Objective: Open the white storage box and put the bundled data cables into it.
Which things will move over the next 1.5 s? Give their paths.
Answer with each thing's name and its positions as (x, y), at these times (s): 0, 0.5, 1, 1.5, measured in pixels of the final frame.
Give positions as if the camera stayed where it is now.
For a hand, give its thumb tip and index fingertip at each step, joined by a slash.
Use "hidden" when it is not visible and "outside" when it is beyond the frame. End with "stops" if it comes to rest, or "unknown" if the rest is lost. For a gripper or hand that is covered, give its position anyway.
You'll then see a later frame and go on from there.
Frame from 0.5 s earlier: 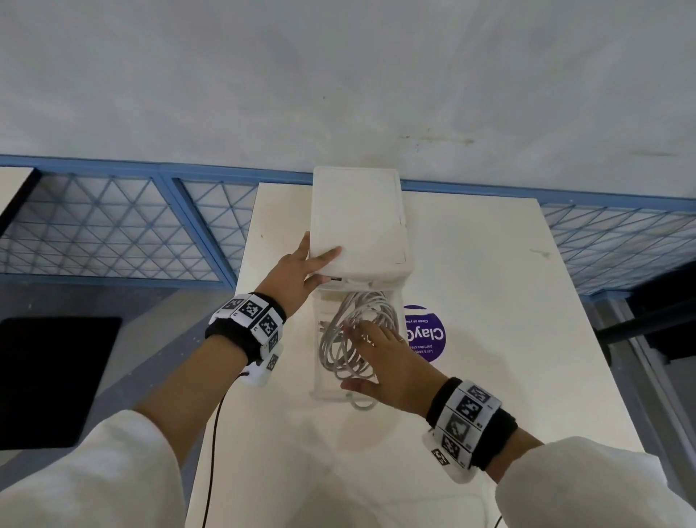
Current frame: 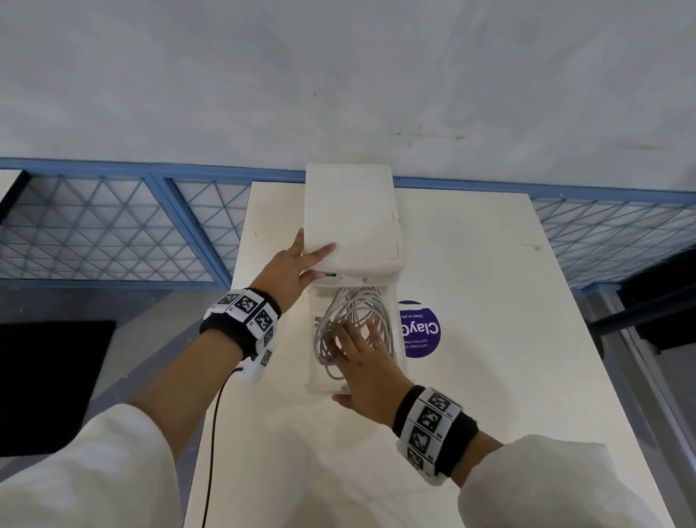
bundle of grey-white data cables: (352, 326) (349, 301) (350, 296) hidden
translucent white storage box drawer: (355, 339) (352, 309) (350, 302) (343, 297)
right hand: (336, 404)/(335, 341) (328, 343)/(326, 291) (342, 321)/(383, 283) (335, 288)/(390, 262)

